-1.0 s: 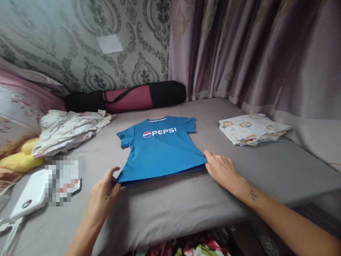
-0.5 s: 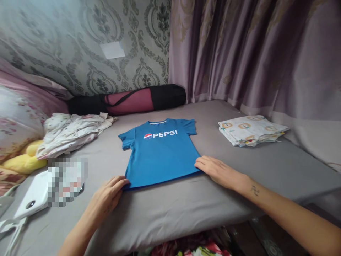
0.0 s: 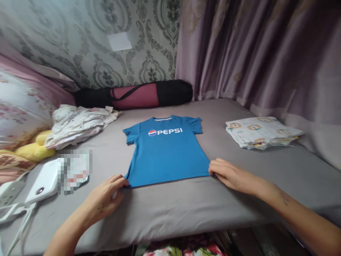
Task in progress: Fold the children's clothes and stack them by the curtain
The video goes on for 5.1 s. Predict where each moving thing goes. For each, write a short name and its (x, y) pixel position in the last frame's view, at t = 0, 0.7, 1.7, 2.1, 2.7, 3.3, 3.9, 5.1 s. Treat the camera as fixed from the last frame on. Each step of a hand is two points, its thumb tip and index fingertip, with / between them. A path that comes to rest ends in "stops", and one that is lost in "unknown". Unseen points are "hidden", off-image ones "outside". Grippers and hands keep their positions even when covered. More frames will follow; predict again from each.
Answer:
blue Pepsi T-shirt: (166, 150) (168, 147) (165, 151) (165, 151) (165, 151) (164, 152) (167, 153) (174, 150)
left hand: (121, 191)/(129, 190) (161, 166)/(162, 154) (211, 168)/(206, 167) (208, 172)/(206, 169) (201, 174)/(205, 174) (208, 171)/(208, 173) (211, 173)/(210, 174) (230, 193)/(229, 183)
right hand: (217, 173)/(214, 180) (187, 147)/(188, 137) (197, 117)/(198, 117) (197, 117)/(198, 117) (197, 117)/(198, 117) (197, 116)/(197, 117) (198, 116)/(198, 117) (178, 121)/(177, 117)

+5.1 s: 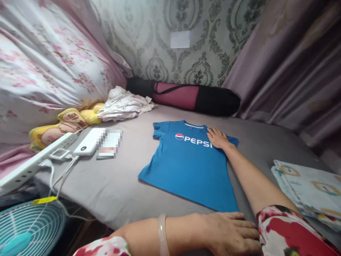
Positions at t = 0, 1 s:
left hand: outside/(256, 247) (150, 164)/(147, 170)
right hand: (208, 133)/(208, 129) (168, 144)/(160, 140)

